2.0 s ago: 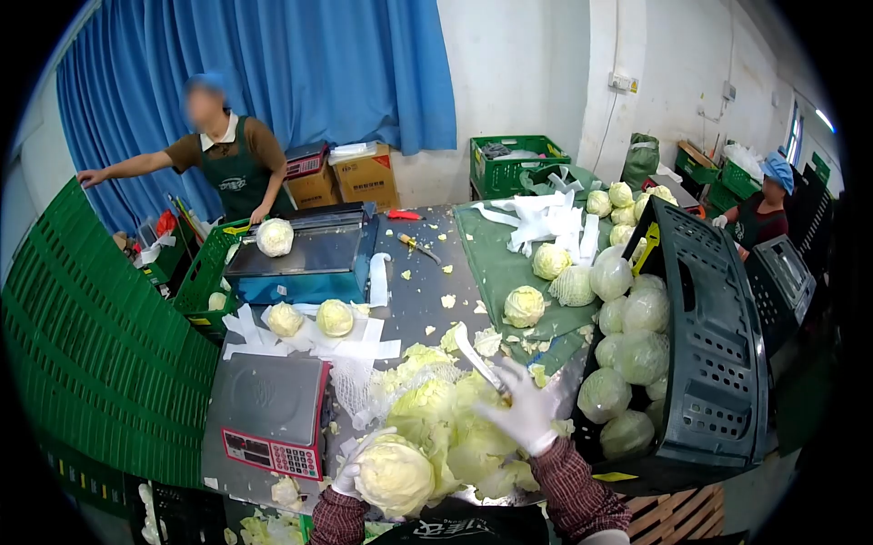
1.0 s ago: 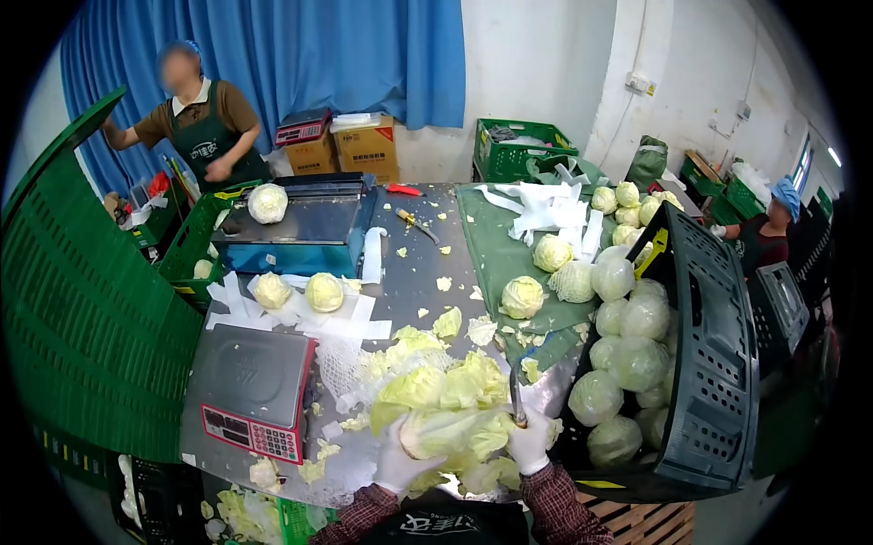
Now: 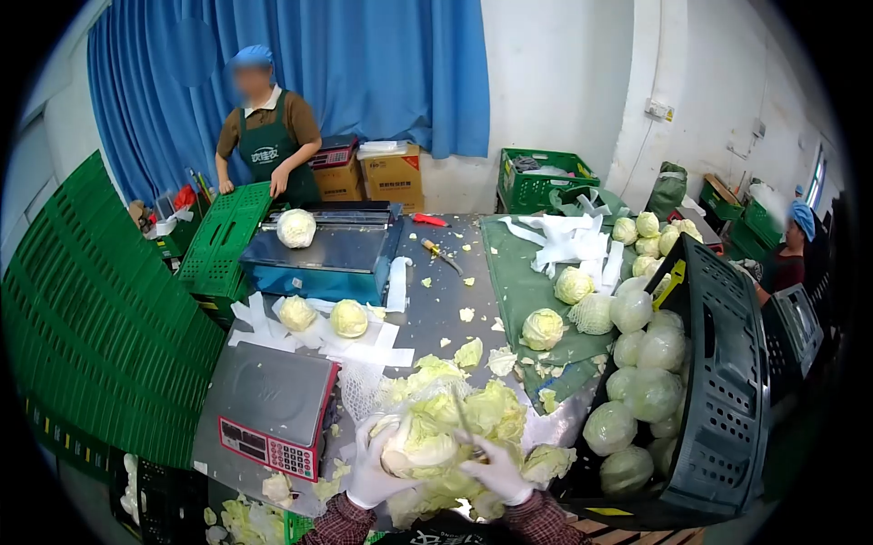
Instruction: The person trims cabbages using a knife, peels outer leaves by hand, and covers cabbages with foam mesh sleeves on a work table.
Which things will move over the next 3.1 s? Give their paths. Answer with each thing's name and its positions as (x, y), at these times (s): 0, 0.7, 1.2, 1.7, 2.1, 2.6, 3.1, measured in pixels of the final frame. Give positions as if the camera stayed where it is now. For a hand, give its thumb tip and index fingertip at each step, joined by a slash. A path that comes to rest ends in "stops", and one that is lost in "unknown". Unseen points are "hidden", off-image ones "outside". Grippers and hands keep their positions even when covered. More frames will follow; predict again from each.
curved knife with yellow handle: (462, 420) (558, 484) (429, 467) (540, 442) (451, 481) (482, 443) (460, 462)
pale green cabbage: (417, 447) (368, 405) (392, 482) (399, 476) stops
left hand: (426, 479)/(396, 425) (385, 435)/(353, 395) (349, 495)/(401, 443) (379, 490)/(418, 448) (384, 496)/(412, 451) (387, 496)/(407, 447) (401, 509)/(410, 450)
right hand: (460, 461)/(469, 431) (523, 495)/(536, 471) (439, 494)/(438, 461) (505, 471)/(508, 451) (451, 498)/(455, 472) (495, 466)/(500, 446) (457, 489)/(455, 472)

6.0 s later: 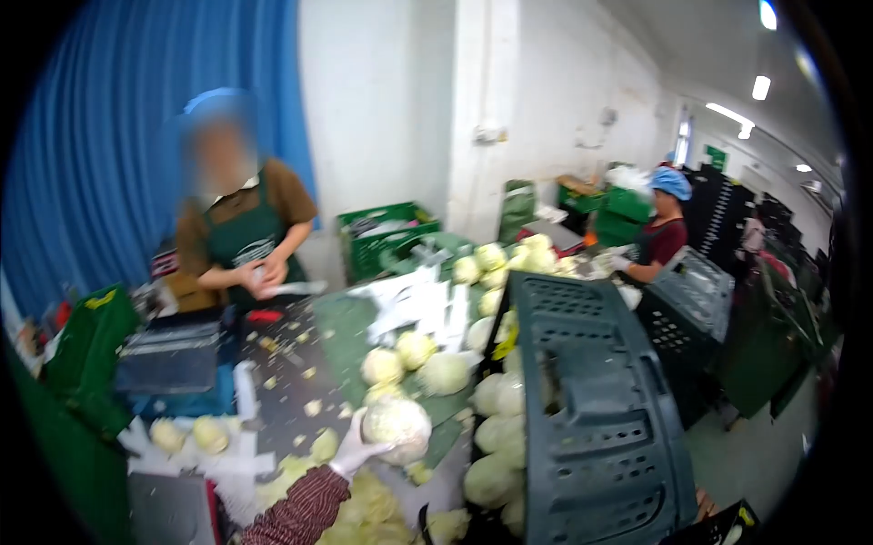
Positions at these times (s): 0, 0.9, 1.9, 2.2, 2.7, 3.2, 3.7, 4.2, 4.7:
curved knife with yellow handle: hidden outside (330, 517) (317, 536) (319, 520) (281, 534) (349, 525) (384, 512) (332, 535)

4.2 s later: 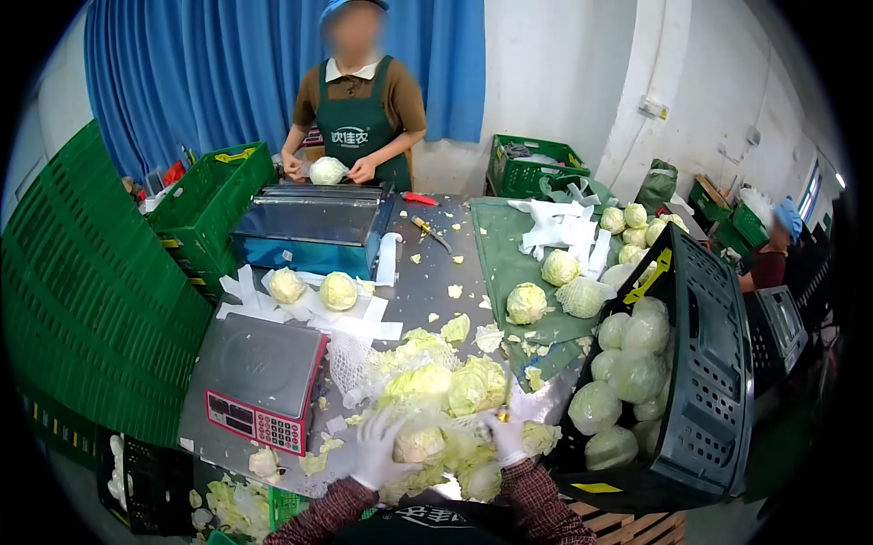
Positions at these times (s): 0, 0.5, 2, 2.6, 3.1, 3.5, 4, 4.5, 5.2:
curved knife with yellow handle: (506, 402) (458, 411) (435, 418) (419, 449) (432, 404) (478, 388) (431, 406) (469, 386) (466, 419)
pale green cabbage: (419, 439) (427, 444) (417, 441) (417, 439) (408, 450) (372, 427) (408, 416) (381, 435) (415, 427)
white foam mesh sleeve with clear film: (457, 440) (416, 414) (410, 377) (431, 372) stops
left hand: (421, 469)/(406, 422) (426, 469)/(420, 432) (431, 463)/(396, 422) (431, 462)/(396, 425) (417, 470)/(390, 428) (357, 449)/(355, 398) (403, 437)/(389, 399) (352, 427)/(387, 414) (429, 456)/(400, 407)
right hand: (481, 413)/(484, 414) (463, 441)/(472, 425) (443, 446)/(455, 421) (437, 467)/(445, 442) (429, 433)/(443, 415) (470, 417)/(480, 405) (432, 442)/(449, 403) (467, 415)/(482, 399) (464, 450)/(475, 423)

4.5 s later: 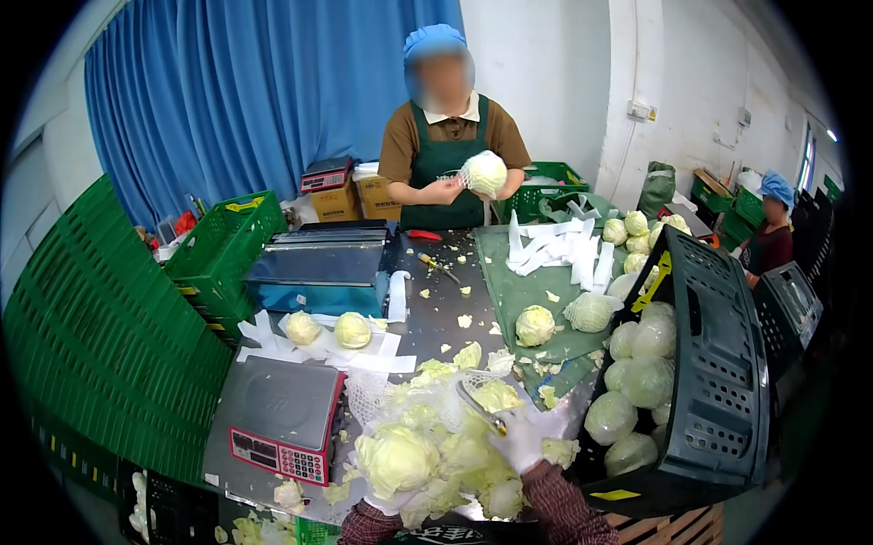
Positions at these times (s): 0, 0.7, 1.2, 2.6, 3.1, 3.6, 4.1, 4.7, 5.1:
curved knife with yellow handle: (480, 409) (479, 440) (443, 467) (480, 411) (495, 407) (447, 475) (450, 473) (435, 450) (450, 431)
pale green cabbage: (398, 461) (431, 451) (440, 459) (437, 461) (441, 462) (446, 464) (444, 465) (440, 470) (427, 478)
left hand: (369, 453)/(404, 441) (446, 478)/(415, 434) (453, 480)/(419, 448) (415, 496)/(408, 435) (456, 486)/(429, 444) (455, 486)/(423, 453) (455, 488)/(420, 455) (454, 487)/(423, 452) (443, 496)/(406, 459)
right hand: (480, 436)/(494, 421) (479, 470)/(489, 443) (456, 491)/(466, 464) (472, 446)/(460, 434) (491, 435)/(498, 421) (464, 494)/(474, 466) (463, 484)/(471, 451) (459, 469)/(465, 455) (458, 454)/(468, 448)

